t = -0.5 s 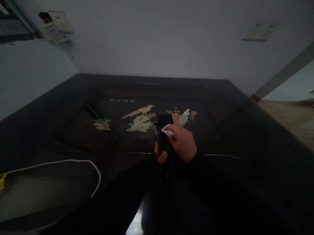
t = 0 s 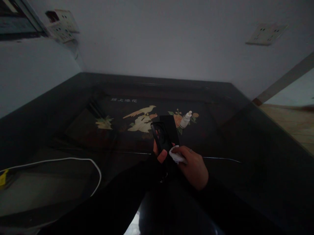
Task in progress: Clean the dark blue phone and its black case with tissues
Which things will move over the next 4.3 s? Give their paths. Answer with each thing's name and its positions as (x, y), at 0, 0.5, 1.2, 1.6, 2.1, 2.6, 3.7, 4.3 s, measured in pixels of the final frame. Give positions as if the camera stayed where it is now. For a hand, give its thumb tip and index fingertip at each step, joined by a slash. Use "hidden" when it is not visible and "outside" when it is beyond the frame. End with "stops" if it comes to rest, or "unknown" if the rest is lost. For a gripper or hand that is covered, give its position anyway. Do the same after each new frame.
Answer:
black phone case: (163, 147) (165, 150) (166, 148) (169, 152) (173, 160) stops
folded white tissue: (176, 155) (171, 129) (178, 149) (175, 132) (176, 135) stops
left hand: (165, 149)/(159, 132) (169, 154)/(165, 134) (168, 151)/(163, 133) (169, 155)/(166, 137) (164, 144)/(188, 160) (165, 144)/(186, 156) (164, 144)/(185, 153) (165, 146)/(186, 156)
right hand: (182, 161)/(172, 153) (172, 132)/(168, 129) (183, 153)/(174, 148) (179, 134)/(172, 130) stops

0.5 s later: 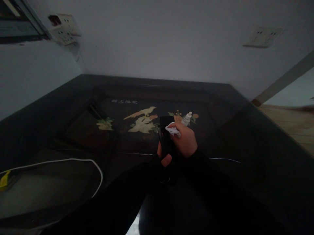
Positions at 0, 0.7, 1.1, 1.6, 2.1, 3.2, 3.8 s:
black phone case: (166, 150) (167, 148) (170, 152) (174, 160) stops
folded white tissue: (172, 129) (179, 149) (176, 132) (177, 136) stops
left hand: (170, 154)/(166, 134) (169, 151)/(163, 134) (170, 155)/(167, 138) (165, 144)/(189, 160) (166, 144)/(187, 155) (166, 144)/(186, 153) (166, 146)/(186, 156)
right hand: (173, 133)/(168, 129) (183, 153)/(175, 148) (180, 134)/(173, 131) stops

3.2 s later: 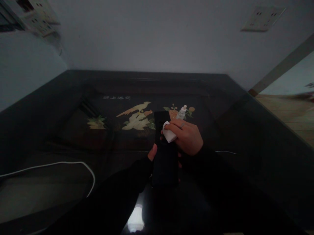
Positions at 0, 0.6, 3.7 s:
folded white tissue: (169, 133) (167, 133) (166, 160)
right hand: (169, 130)/(165, 129) (170, 129)/(164, 128) (163, 159)/(158, 158)

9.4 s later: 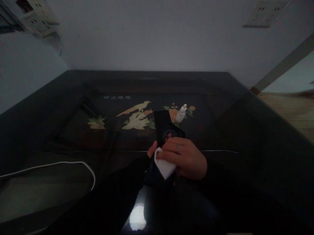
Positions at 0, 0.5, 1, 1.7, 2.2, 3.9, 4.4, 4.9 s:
black phone case: (164, 160) (164, 161) (166, 161) (165, 160) (164, 157) (161, 148) (157, 144) (154, 141)
folded white tissue: (164, 164) (169, 152) (175, 136) (175, 135) (176, 135) (172, 141) (169, 147) (167, 155)
left hand: (164, 144)/(170, 149) (157, 141)/(179, 157) (157, 143)/(182, 162) (154, 142)/(179, 153) (153, 143)/(180, 155) (152, 144)/(161, 131) unknown
right hand: (164, 157)/(157, 156) (171, 145)/(163, 144) (179, 135)/(170, 131) (177, 131)/(171, 129) (178, 131)/(172, 129) (178, 143)/(168, 139) (176, 147)/(166, 144) (172, 154)/(164, 152)

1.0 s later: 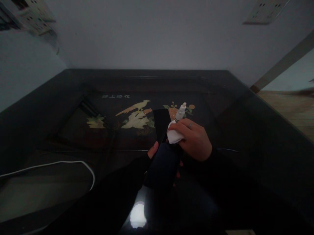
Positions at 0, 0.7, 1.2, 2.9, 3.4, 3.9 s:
black phone case: (165, 159) (164, 158) (163, 155) (160, 146) (156, 142) (153, 139)
folded white tissue: (174, 134) (174, 132) (176, 133) (171, 138) (168, 145) (166, 152)
left hand: (156, 141)/(182, 160) (153, 140)/(179, 151) (152, 141)/(179, 153) (150, 142)/(160, 128) unknown
right hand: (178, 132)/(169, 129) (177, 129)/(171, 126) (177, 129)/(171, 127) (178, 141)/(167, 136) (176, 145)/(166, 141) (171, 152)/(163, 150)

